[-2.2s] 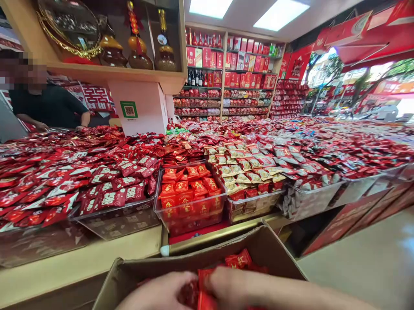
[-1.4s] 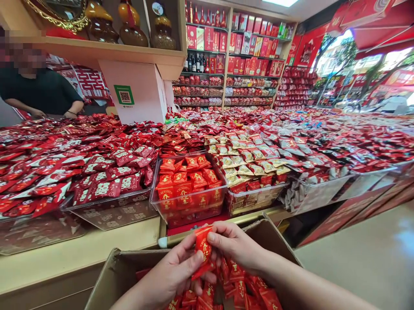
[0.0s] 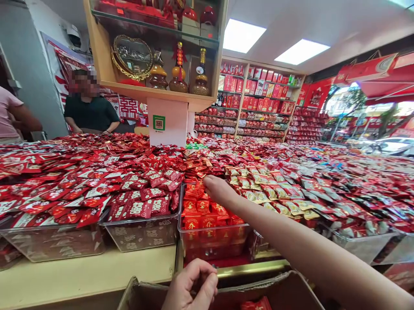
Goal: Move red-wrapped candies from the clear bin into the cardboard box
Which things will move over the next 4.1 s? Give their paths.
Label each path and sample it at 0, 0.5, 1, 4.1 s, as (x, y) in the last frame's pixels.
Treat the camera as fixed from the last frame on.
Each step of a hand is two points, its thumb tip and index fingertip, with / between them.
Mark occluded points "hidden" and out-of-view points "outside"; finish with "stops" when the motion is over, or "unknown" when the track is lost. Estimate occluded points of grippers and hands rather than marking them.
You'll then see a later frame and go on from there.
left hand: (218, 273)/(218, 280) (220, 281)/(219, 289) (221, 285)/(222, 293) unknown
right hand: (208, 187)/(206, 189) (209, 193)/(206, 192) (197, 195)/(200, 190) (191, 200)/(186, 190)

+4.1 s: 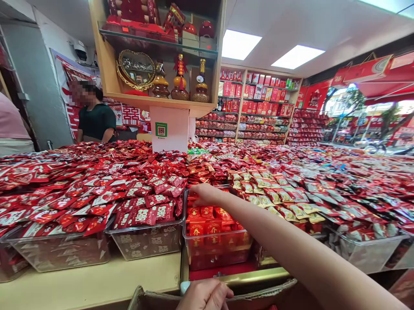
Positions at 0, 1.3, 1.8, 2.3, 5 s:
red candy packet with gold lettering: hidden hidden outside (227, 282) hidden
right hand: (195, 206)/(190, 195) outside outside/(242, 309) outside/(236, 309) unknown

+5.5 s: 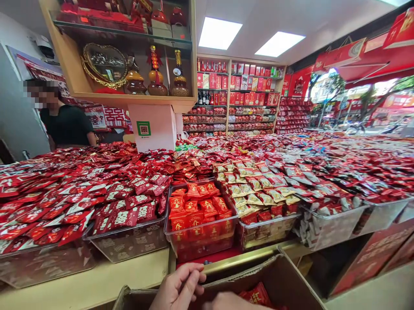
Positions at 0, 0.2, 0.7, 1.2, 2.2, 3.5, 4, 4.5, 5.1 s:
red candy packet with gold lettering: hidden (209, 279) (210, 275) (211, 267) (209, 191) (193, 190) hidden hidden hidden

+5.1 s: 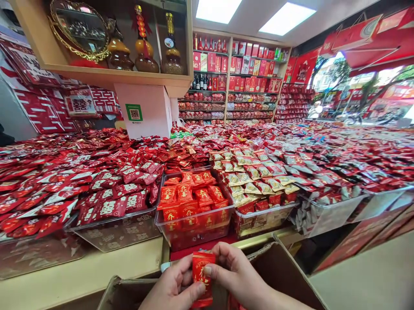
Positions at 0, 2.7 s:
red candy packet with gold lettering: (202, 277) (196, 178)
left hand: (208, 282)/(212, 258) (194, 267)/(202, 270)
right hand: (205, 270)/(210, 264) (201, 173)/(198, 175)

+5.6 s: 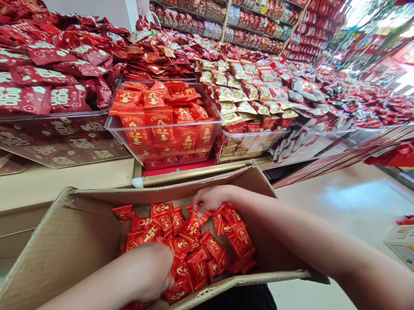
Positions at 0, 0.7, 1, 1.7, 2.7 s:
right hand: (200, 218)/(197, 214) (203, 207)/(202, 210) unknown

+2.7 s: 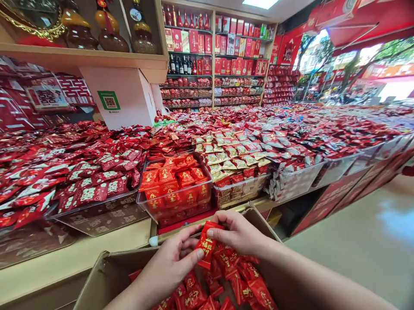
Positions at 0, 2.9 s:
red candy packet with gold lettering: (208, 244) (184, 177)
left hand: (201, 246)/(203, 224) (186, 181)/(182, 181)
right hand: (208, 234)/(211, 236) (192, 180)/(183, 181)

